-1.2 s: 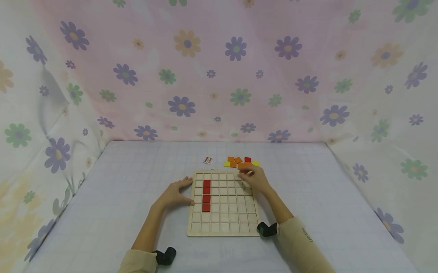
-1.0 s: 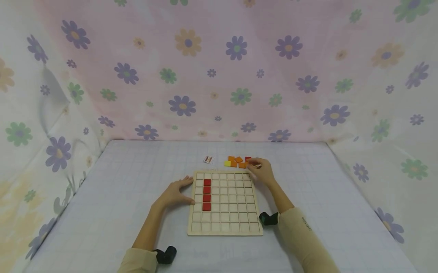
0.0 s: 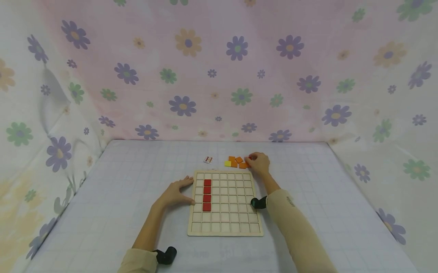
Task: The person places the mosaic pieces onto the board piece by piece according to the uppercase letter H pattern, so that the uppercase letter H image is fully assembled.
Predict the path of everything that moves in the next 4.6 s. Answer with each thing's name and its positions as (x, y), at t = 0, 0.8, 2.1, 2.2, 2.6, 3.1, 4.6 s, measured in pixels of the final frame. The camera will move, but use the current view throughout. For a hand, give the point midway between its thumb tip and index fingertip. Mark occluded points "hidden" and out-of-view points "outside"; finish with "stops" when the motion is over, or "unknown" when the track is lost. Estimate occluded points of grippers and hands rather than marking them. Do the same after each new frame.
red square mosaic tile: (250, 159) (252, 159) (250, 162) (248, 163) (241, 169) (229, 178) (211, 204)
right hand: (252, 158) (257, 159) (255, 163) (253, 164) (246, 170) (235, 180) (215, 206)

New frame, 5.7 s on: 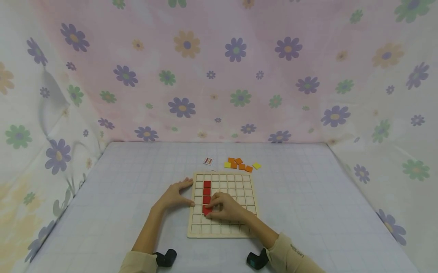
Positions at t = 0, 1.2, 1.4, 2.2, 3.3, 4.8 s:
right hand: (209, 214) (205, 218) (205, 219) (206, 223) (217, 209) (263, 165)

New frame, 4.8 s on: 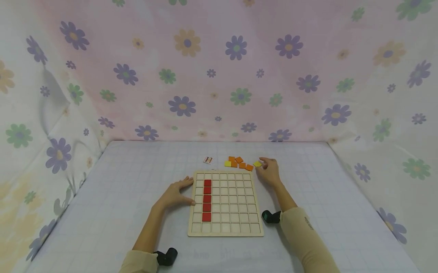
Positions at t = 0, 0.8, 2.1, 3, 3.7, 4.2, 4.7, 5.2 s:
yellow square mosaic tile: (257, 164) (258, 164) (258, 165) (242, 173) (221, 191) (216, 199) (216, 214) (216, 208)
right hand: (263, 164) (264, 166) (263, 167) (249, 176) (227, 192) (220, 200) (216, 206) (213, 212)

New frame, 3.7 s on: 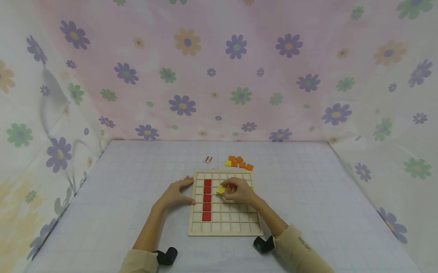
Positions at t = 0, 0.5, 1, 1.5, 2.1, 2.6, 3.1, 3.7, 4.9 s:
yellow square mosaic tile: (221, 190) (216, 199) (216, 213) (216, 207) (216, 209) (215, 204) stops
right hand: (227, 191) (220, 200) (216, 206) (213, 211) (215, 211) stops

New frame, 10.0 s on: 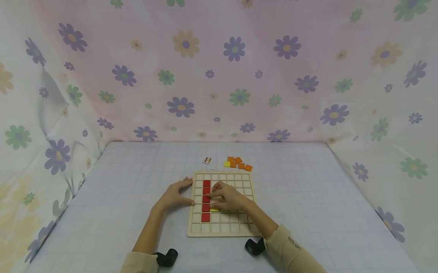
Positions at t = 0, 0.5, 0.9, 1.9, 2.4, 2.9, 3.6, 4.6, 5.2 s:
right hand: (212, 202) (212, 203) (212, 201) (210, 195) (215, 207) (216, 210) (217, 209) (216, 210) (216, 203)

